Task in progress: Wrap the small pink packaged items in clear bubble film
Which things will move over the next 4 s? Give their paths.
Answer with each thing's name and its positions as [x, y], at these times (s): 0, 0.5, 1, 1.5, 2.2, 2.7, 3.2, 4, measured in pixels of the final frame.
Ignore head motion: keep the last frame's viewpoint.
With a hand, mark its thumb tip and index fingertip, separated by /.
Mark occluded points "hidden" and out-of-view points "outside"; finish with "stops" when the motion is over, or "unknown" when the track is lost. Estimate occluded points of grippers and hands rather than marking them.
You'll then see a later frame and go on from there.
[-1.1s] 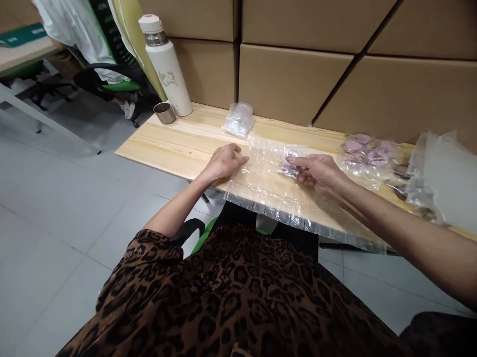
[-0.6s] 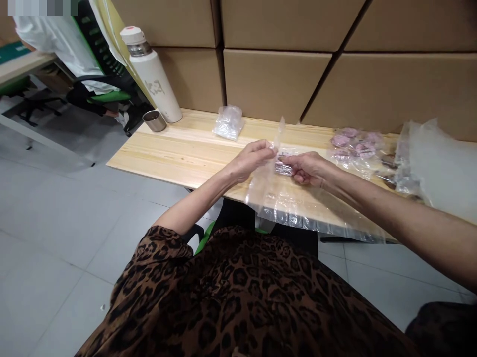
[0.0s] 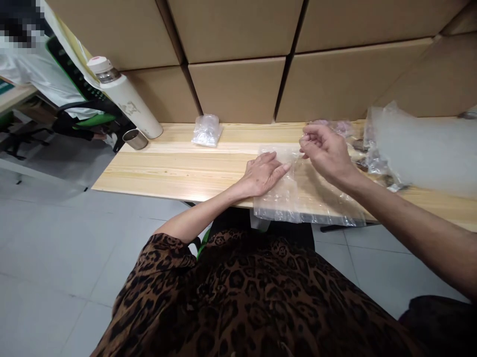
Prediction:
clear bubble film sheet: [302, 190] [291, 188] [311, 188] [311, 186] [315, 182] [296, 178] [290, 166] [289, 157]
left hand: [290, 164]/[285, 174] [264, 150]/[261, 143] [300, 150]/[300, 151] [306, 148]/[303, 147] [311, 149]/[303, 146] [303, 141]/[293, 145] [297, 133]/[295, 129] [291, 136]/[295, 150]
right hand: [293, 146]/[293, 137] [277, 144]/[277, 156] [299, 164]/[301, 153] [302, 167]/[310, 151] [329, 150]/[332, 146] [301, 175]/[289, 162] [289, 189]/[279, 184] [294, 162]/[296, 160]

